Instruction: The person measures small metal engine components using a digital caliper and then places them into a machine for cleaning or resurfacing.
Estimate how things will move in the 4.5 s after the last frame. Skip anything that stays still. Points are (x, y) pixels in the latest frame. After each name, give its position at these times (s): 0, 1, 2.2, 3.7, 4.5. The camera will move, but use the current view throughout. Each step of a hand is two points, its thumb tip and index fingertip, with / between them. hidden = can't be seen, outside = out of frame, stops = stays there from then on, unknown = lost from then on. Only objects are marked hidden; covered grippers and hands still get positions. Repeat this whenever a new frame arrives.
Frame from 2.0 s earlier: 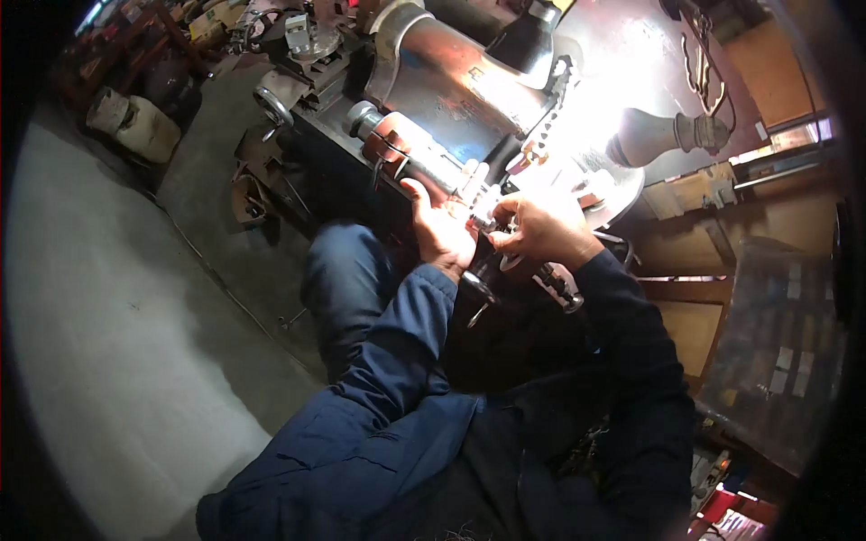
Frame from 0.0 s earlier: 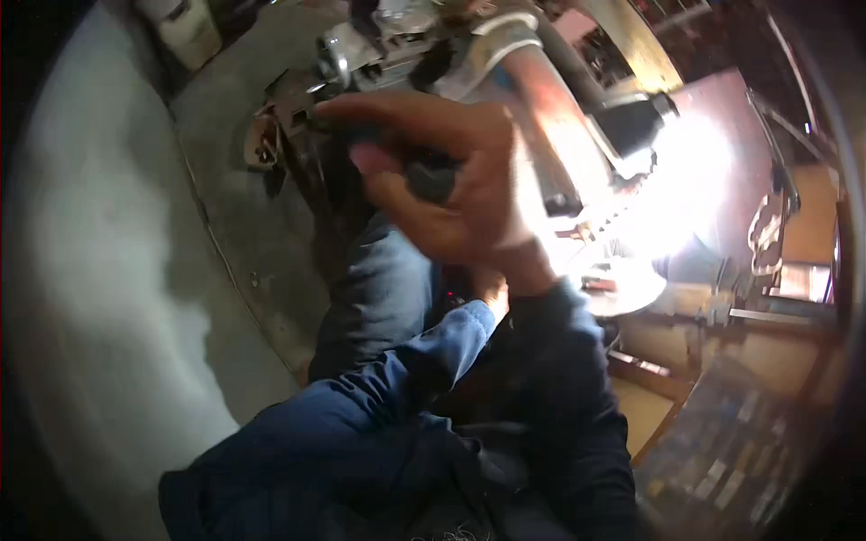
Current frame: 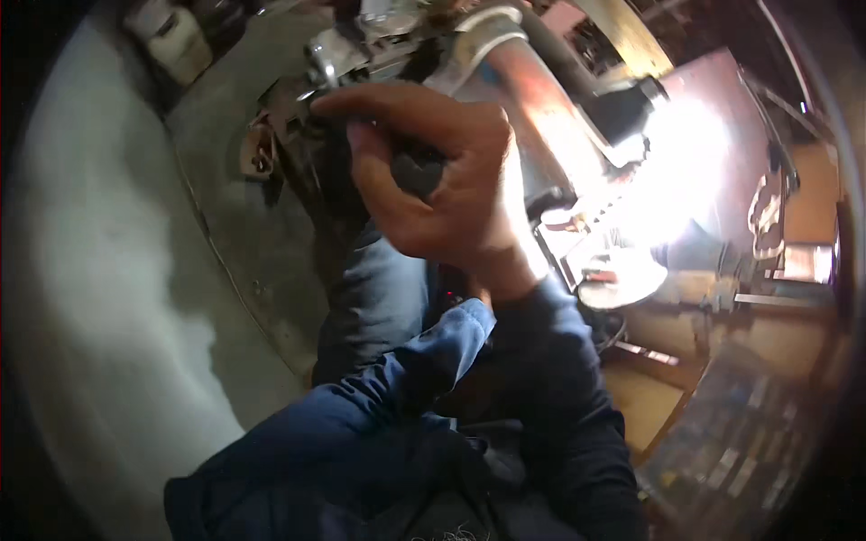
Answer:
small metal camshaft: (417, 170) hidden (520, 264) (412, 135) (500, 100)
left hand: (488, 214)/(500, 227) (461, 202)/(499, 229) (467, 208)/(511, 212) (484, 228)/(504, 242) (471, 216)/(503, 232)
right hand: (365, 148)/(334, 106) (337, 161)/(349, 136) (507, 275)/(522, 257) (353, 123)/(325, 92) (409, 77)/(408, 25)

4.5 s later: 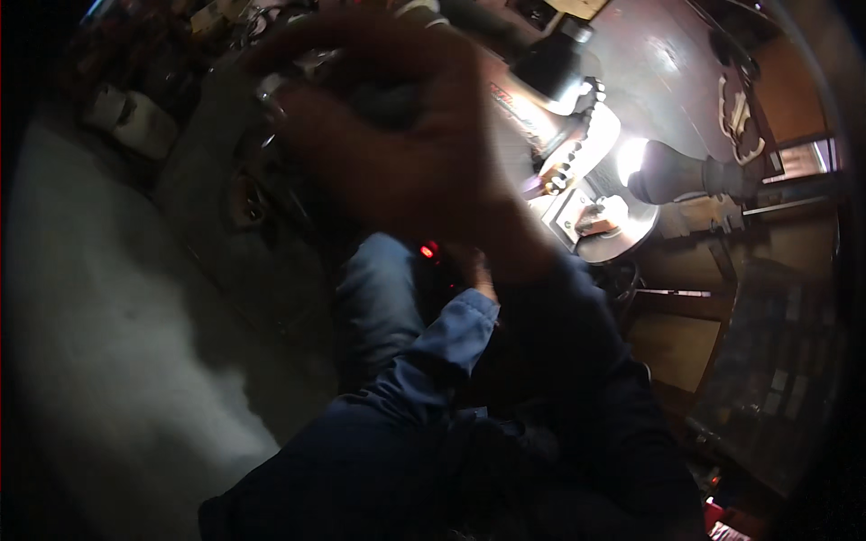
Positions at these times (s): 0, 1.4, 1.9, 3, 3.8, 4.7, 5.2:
small metal camshaft: (383, 103) (510, 240) (505, 245) (337, 150) (266, 167) (508, 239) (509, 241)
left hand: (446, 208)/(482, 214) (419, 187)/(463, 180) (435, 188)/(461, 179) (468, 187)/(472, 192) (451, 197)/(466, 187) (435, 197)/(464, 186) (439, 165)/(451, 173)
right hand: (296, 118)/(282, 76) (499, 255)/(507, 230) (496, 255)/(510, 236) (318, 113)/(299, 136) (253, 169)/(267, 148) (496, 251)/(507, 219) (494, 255)/(508, 232)

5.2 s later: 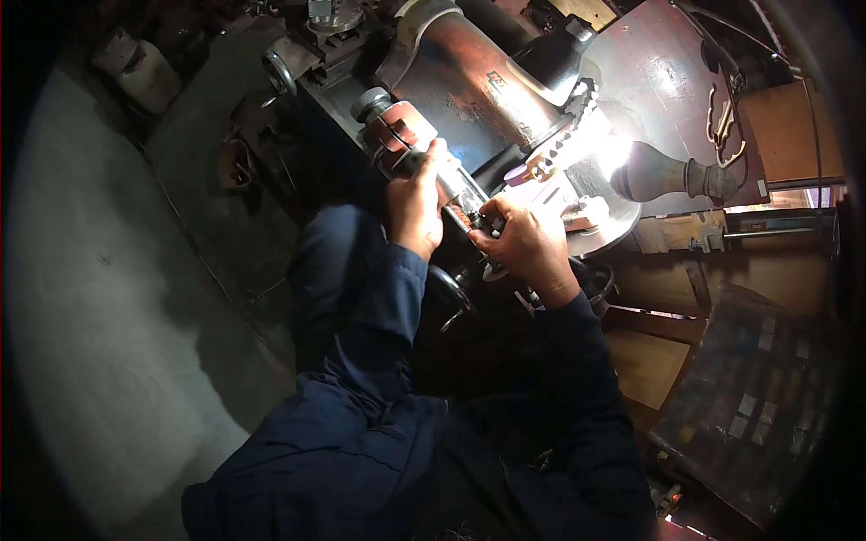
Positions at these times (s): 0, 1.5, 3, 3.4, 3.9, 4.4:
small metal camshaft: (490, 223) (613, 415) (394, 78) (353, 110) (285, 117) hidden
left hand: (432, 141)/(441, 151) (400, 156)/(429, 141) (454, 143)/(451, 159) (453, 149)/(455, 162) (440, 152)/(442, 164) (438, 170)/(451, 180)
right hand: (474, 234)/(490, 214) (599, 415)/(611, 405) (391, 52)/(367, 58) (308, 109)/(289, 94) (281, 114)/(282, 84) (451, 384)/(450, 361)

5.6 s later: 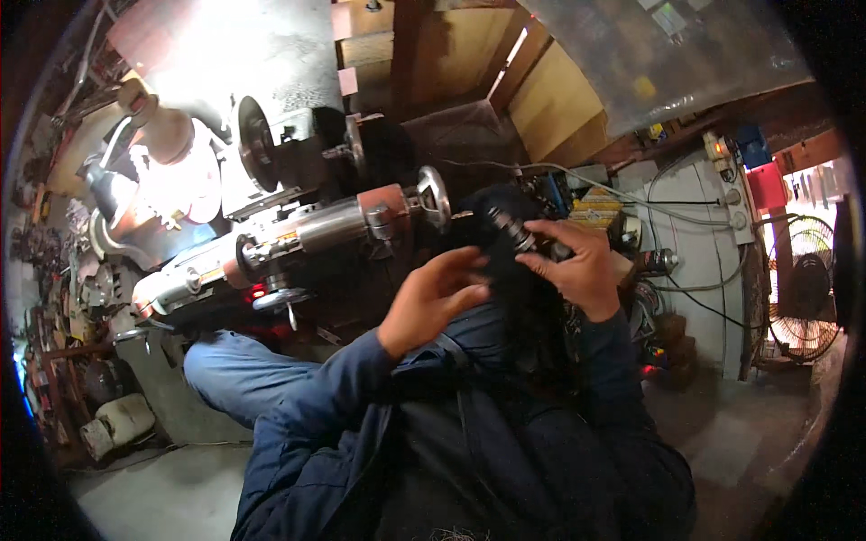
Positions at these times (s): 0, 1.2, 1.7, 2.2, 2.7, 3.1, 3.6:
small metal camshaft: (525, 237) (225, 271) (227, 270) (228, 268) (229, 266) (231, 260) (227, 253)
left hand: (481, 291)/(481, 260) (218, 270)/(224, 265) (219, 266)/(226, 262) (226, 262)/(235, 253) (222, 262)/(232, 255) (223, 273)/(234, 273) (141, 289)/(152, 276)
right hand: (522, 260)/(528, 223) (569, 217)/(590, 205) (565, 212)/(584, 206) (207, 281)/(204, 275) (237, 284)/(218, 256) (235, 272)/(230, 252) (224, 269)/(232, 251)

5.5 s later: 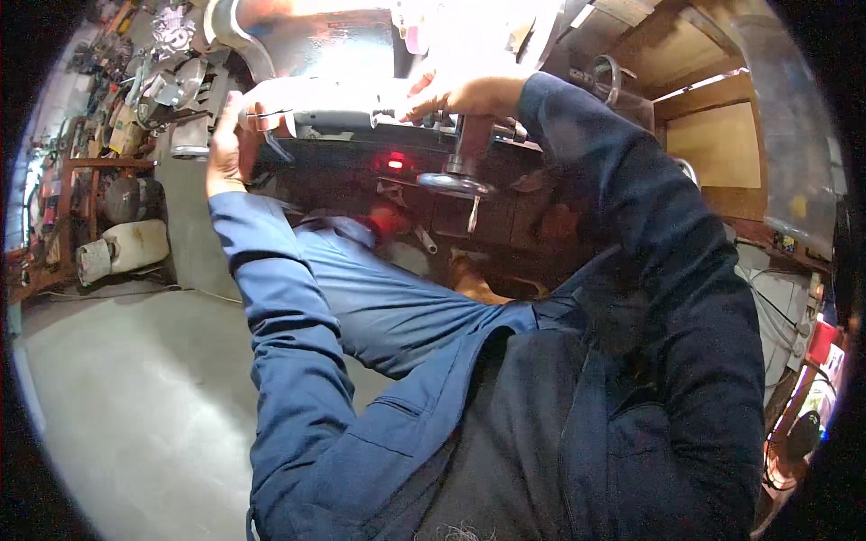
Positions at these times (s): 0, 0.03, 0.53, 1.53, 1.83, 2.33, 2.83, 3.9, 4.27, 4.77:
left hand: (234, 115)/(240, 96) (245, 117)/(250, 98) (226, 99)/(255, 103) (174, 145)/(193, 119) (266, 81)/(276, 101) (265, 80)/(277, 106) (228, 86)/(243, 85) (266, 102)/(273, 113) (266, 105)/(264, 118) (258, 93)/(266, 95)
right hand: (422, 111)/(418, 114) (421, 112)/(418, 115) (409, 124)/(406, 110) (426, 131)/(413, 115) (437, 113)/(426, 84) (707, 246)/(728, 245) (688, 260)/(701, 257) stops

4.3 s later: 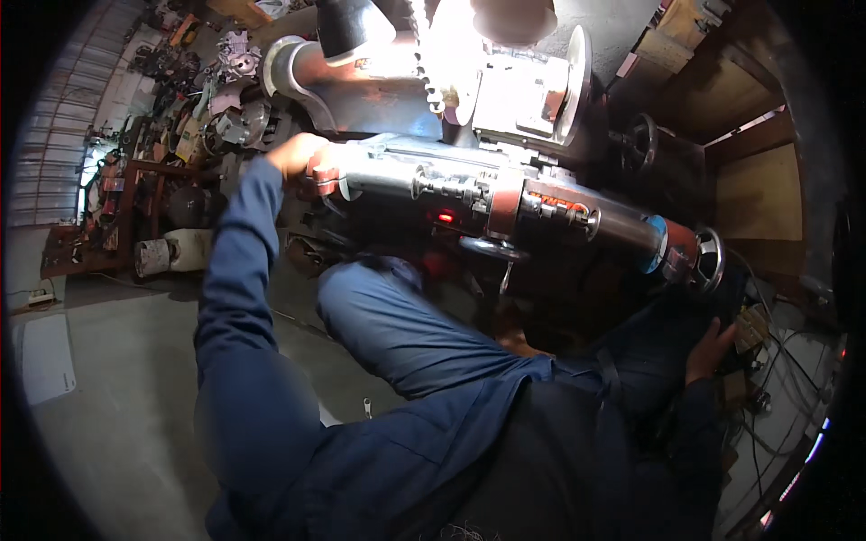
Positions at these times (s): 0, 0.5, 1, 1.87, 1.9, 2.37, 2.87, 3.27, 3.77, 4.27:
left hand: (326, 156)/(324, 168) (318, 147)/(326, 148) (312, 147)/(323, 150) (329, 151)/(343, 163) (330, 154)/(340, 167) (323, 161)/(321, 175) (306, 137)/(318, 135) (319, 142)/(329, 145) (309, 156)/(312, 146) (307, 160)/(321, 148)
right hand: (719, 321)/(736, 318) (720, 324)/(735, 322) (721, 323)/(735, 325) (719, 316)/(735, 314) (719, 315)/(735, 311) (715, 312)/(730, 302) (718, 324)/(730, 316) (725, 323)/(739, 317) (725, 319)/(738, 315) (720, 312)/(735, 305)

